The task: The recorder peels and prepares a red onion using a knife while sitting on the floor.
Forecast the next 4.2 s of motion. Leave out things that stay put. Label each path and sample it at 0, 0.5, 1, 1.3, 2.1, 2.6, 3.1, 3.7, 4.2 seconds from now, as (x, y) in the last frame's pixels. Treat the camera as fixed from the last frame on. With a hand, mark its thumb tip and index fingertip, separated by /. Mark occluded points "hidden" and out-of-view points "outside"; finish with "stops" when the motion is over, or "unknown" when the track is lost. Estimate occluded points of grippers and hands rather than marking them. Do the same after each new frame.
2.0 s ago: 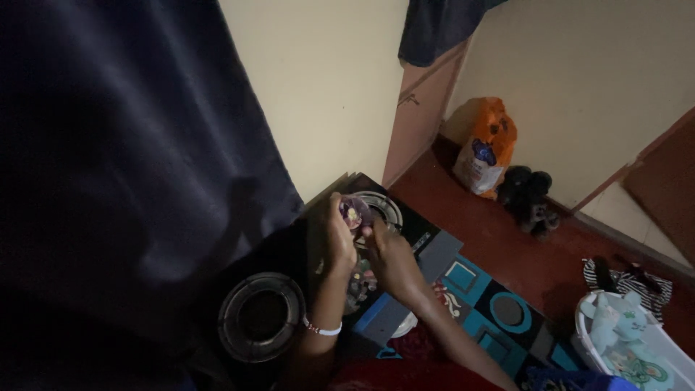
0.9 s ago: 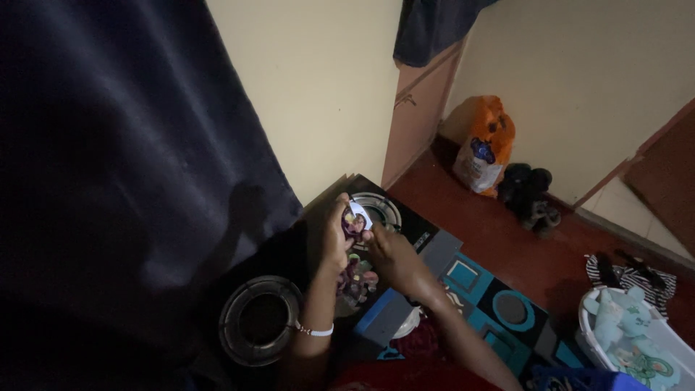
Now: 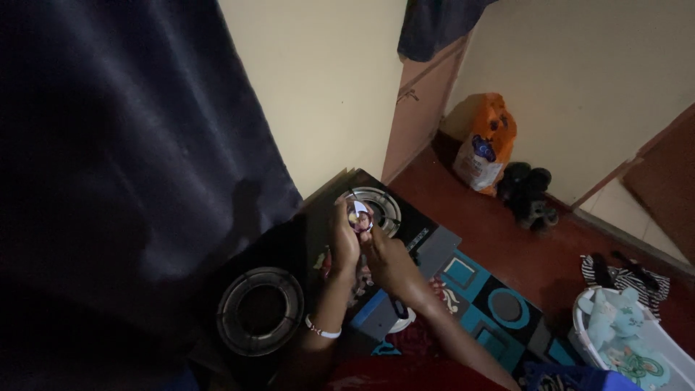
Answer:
red onion: (358, 222) (355, 229) (359, 229) (356, 227) (345, 218) (342, 217) (326, 211) (337, 204) (347, 212)
kitchen knife with teal handle: (365, 214) (358, 216) (365, 220) (359, 217) (359, 228) (358, 235) (351, 236) (343, 278) (348, 281)
left hand: (338, 199)/(364, 213) (326, 204)/(363, 212) (348, 201)/(361, 212) (337, 205)/(354, 216) (305, 212)/(345, 210) (296, 208)/(344, 208) (304, 195)/(328, 199) (319, 199)/(338, 196) (333, 205)/(349, 191)
right hand: (362, 233)/(360, 225) (369, 235)/(360, 237) (363, 239)/(359, 236) (361, 241)/(363, 248) (351, 236)/(365, 240) (350, 244)/(364, 242) (355, 232)/(359, 239) (351, 288)/(345, 280) (349, 288)/(338, 276)

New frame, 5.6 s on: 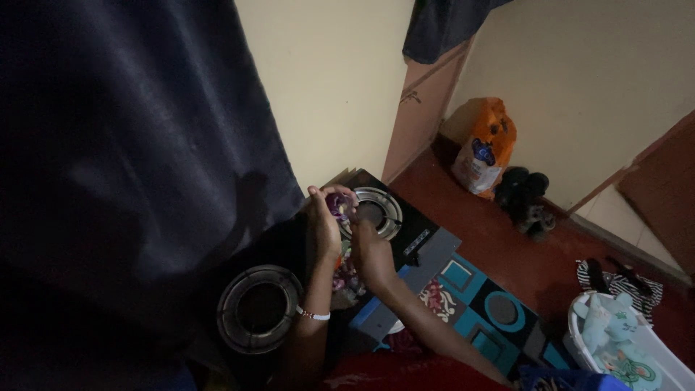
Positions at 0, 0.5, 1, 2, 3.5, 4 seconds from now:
red onion: (339, 205) (336, 214) (341, 218) (345, 207) (369, 219) (369, 219)
kitchen knife with teal handle: (353, 217) (348, 219) (351, 222) (355, 209) (384, 214) (404, 192)
left hand: (307, 187)/(348, 193) (303, 201)/(344, 205) (309, 204)/(348, 207) (361, 205)/(356, 196) (362, 216)/(361, 191) (364, 223)/(362, 195)
right hand: (353, 234)/(356, 225) (343, 246)/(353, 234) (344, 243)/(353, 231) (355, 237)/(359, 210) (370, 227)/(371, 212) (396, 208)/(390, 211)

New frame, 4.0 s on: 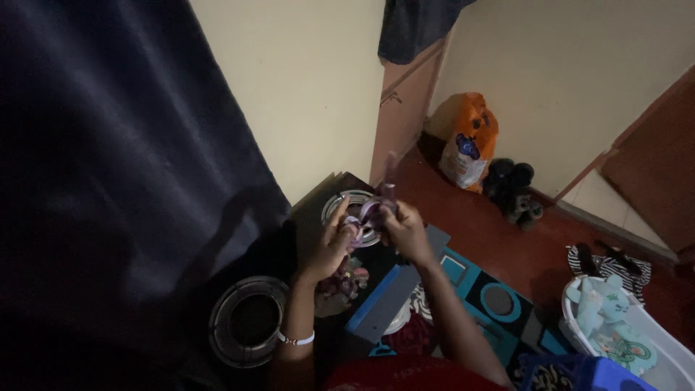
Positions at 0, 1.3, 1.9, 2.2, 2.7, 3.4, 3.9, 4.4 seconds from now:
red onion: (356, 223) (336, 228) (339, 227) (342, 226) (354, 228) (371, 236) (371, 230) (375, 246)
kitchen knife with teal handle: (389, 193) (385, 208) (396, 198) (398, 196) (396, 203) (403, 224) (402, 229) (385, 225)
left hand: (351, 227)/(347, 199) (329, 205)/(341, 205) (353, 215)/(354, 204) (364, 218)/(364, 203) (364, 230)/(367, 207) (366, 232)/(378, 207) (375, 229)/(375, 208) (363, 218)/(378, 213)
right hand: (382, 210)/(377, 213) (400, 205)/(372, 203) (384, 214)/(378, 201) (377, 222)/(381, 196) (380, 223)/(382, 202) (382, 228)/(387, 209) (387, 232)/(388, 218) (384, 228)/(385, 214)

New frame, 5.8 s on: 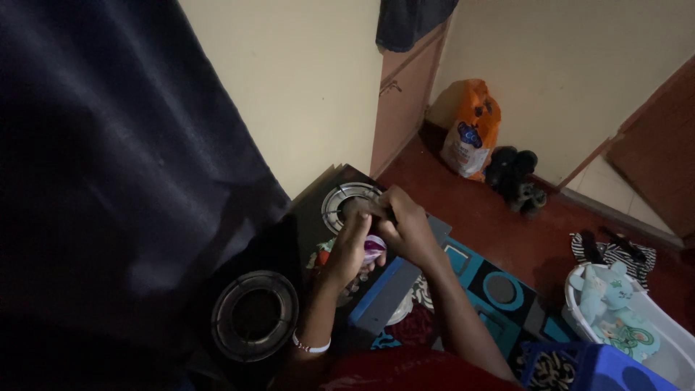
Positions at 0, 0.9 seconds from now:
right hand: (381, 218)/(384, 206) (397, 208)/(392, 213)

